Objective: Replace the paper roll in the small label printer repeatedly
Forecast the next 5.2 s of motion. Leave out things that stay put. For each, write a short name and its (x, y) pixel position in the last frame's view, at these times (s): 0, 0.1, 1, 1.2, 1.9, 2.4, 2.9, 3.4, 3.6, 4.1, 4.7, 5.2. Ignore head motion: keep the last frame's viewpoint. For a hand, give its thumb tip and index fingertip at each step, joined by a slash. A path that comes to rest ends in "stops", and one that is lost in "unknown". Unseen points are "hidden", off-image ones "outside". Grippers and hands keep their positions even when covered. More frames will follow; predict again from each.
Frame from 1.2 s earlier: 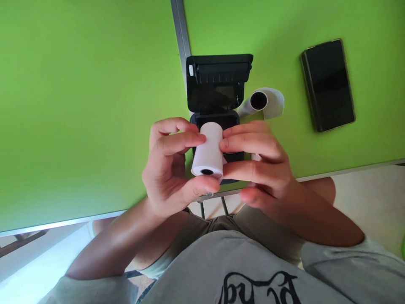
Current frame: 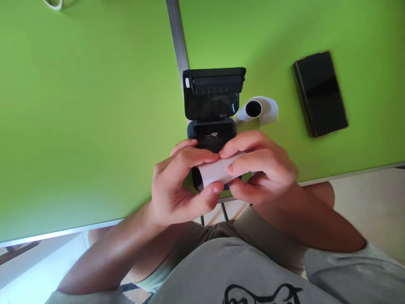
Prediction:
small black label printer: (213, 128) (213, 128) (213, 128) (213, 128) (213, 128) (213, 128) (213, 128) (213, 128) (213, 128) (213, 128) (213, 128) (213, 156)
thick white paper roll with narrow core: (218, 171) (219, 169) (212, 183) (211, 183) (210, 186) (227, 187) (225, 171) (228, 159) (226, 155) (225, 159) (231, 136) (218, 139)
left hand: (229, 196)/(225, 163) (224, 188)/(220, 162) (240, 244)/(221, 163) (236, 248)/(216, 162) (244, 235)/(220, 167) unknown
right hand: (223, 178)/(225, 181) (224, 179)/(227, 176) (232, 166)/(245, 165) (233, 169)/(240, 173) (230, 172)/(228, 173) (216, 187)/(214, 171) (227, 188)/(216, 163) (225, 177)/(221, 149) (227, 175)/(216, 130) (222, 170)/(214, 149) (227, 148)/(234, 145) (225, 144)/(221, 148)

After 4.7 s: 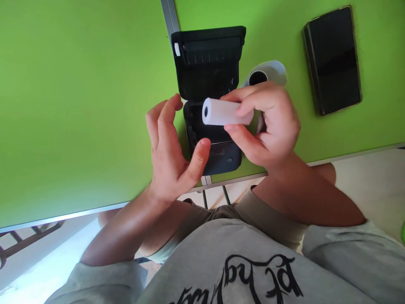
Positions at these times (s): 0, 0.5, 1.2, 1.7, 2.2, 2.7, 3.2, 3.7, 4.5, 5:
small black label printer: (212, 130) (212, 136) (209, 114) (210, 116) (212, 132) stops
thick white paper roll with narrow core: (228, 112) (215, 118) (211, 133) (214, 133) (219, 153) stops
left hand: (214, 149)/(195, 102) (216, 156)/(192, 101) (202, 150)/(190, 100) (217, 159)/(184, 94) (219, 158)/(181, 90) (214, 156)/(193, 94) (206, 144)/(195, 97) (213, 166)/(187, 108) (219, 184)/(186, 124) (215, 180)/(190, 124)
right hand: (224, 126)/(231, 122) (223, 124)/(218, 128) (217, 150)/(226, 158) (240, 111)/(244, 86) (265, 108)/(251, 103) (216, 117)/(259, 133) (217, 122)/(259, 136) (220, 122)/(258, 138) stops

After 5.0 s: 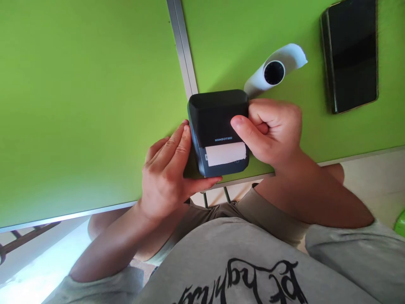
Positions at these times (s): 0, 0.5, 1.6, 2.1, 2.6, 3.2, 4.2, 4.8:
small black label printer: (219, 132) (221, 130) (215, 103) (216, 106) (220, 113) stops
thick white paper roll with narrow core: (226, 154) (226, 154) (217, 125) (220, 126) outside (336, 20) (321, 25) (321, 25)
right hand: (230, 117)/(269, 136) (234, 130)/(264, 118) (224, 111)/(227, 119) (222, 121)/(224, 123) outside (302, 32)/(319, 29) (335, 47)/(358, 36) (248, 96)/(258, 64)

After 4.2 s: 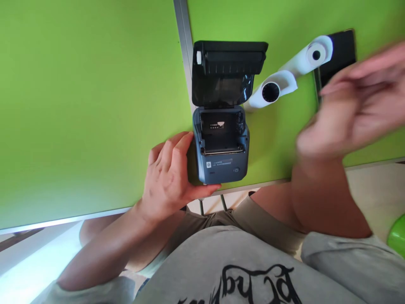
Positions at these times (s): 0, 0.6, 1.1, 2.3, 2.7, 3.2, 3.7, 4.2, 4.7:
thin white paper roll with wide black core: (265, 95) (261, 93) (259, 100) (260, 98) (260, 100) (264, 98) (261, 97) (261, 103) (266, 93)
right hand: (322, 73)/(341, 67) (247, 109)/(257, 83) (246, 115)/(250, 90) (245, 117)/(259, 86) (249, 113)/(262, 81) (250, 105)/(247, 94) (246, 112)/(249, 92) (254, 122)/(247, 103) (250, 112)/(261, 80)

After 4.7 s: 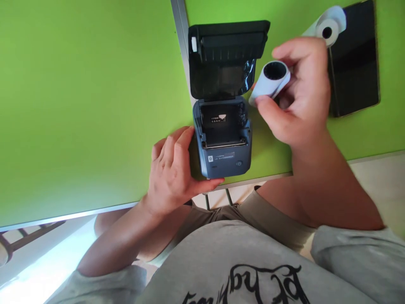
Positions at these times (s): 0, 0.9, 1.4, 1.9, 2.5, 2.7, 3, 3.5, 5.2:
small black label printer: (223, 118) (224, 137) (223, 132) (222, 107) (221, 107) (223, 135) (221, 110) (221, 112) (224, 132)
thin white paper roll with wide black core: (270, 82) (231, 118) (235, 111) (229, 129) (229, 125) (232, 118) (226, 131) (225, 135) (231, 156)
left hand: (227, 183)/(198, 126) (227, 182)/(199, 125) (226, 180)/(199, 127) (225, 181)/(206, 129) (224, 179)/(211, 128) (225, 180)/(212, 130) (225, 180)/(213, 131) (225, 180)/(210, 138) (220, 178)/(221, 159)
right hand: (252, 103)/(263, 67) (229, 128)/(232, 128) (233, 121)/(242, 118) (228, 141)/(241, 140) (224, 137)/(237, 136) (226, 131)/(240, 130) (221, 141)/(239, 142) (223, 139)/(236, 149) (296, 98)/(262, 54)

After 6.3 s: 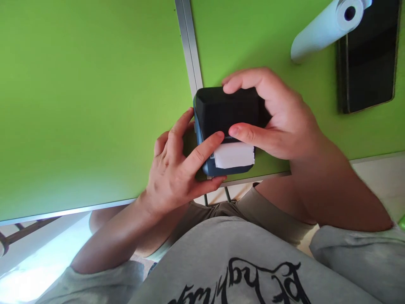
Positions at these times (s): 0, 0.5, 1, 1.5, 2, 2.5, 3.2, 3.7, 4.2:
small black label printer: (227, 127) (228, 128) (227, 128) (228, 128) (227, 128) (227, 129) (229, 129) (229, 122) (229, 101)
left hand: (224, 175)/(224, 132) (228, 182)/(196, 113) (230, 185)/(196, 116) (230, 185)/(194, 115) (226, 186)/(196, 117) (227, 183)/(201, 116) stops
right hand: (226, 135)/(223, 99) (228, 135)/(227, 91) (236, 117)/(226, 93) (236, 120)/(230, 93) (248, 108)/(239, 90) (251, 118)/(239, 85) (234, 147)/(230, 87) (247, 127)/(246, 85) unknown

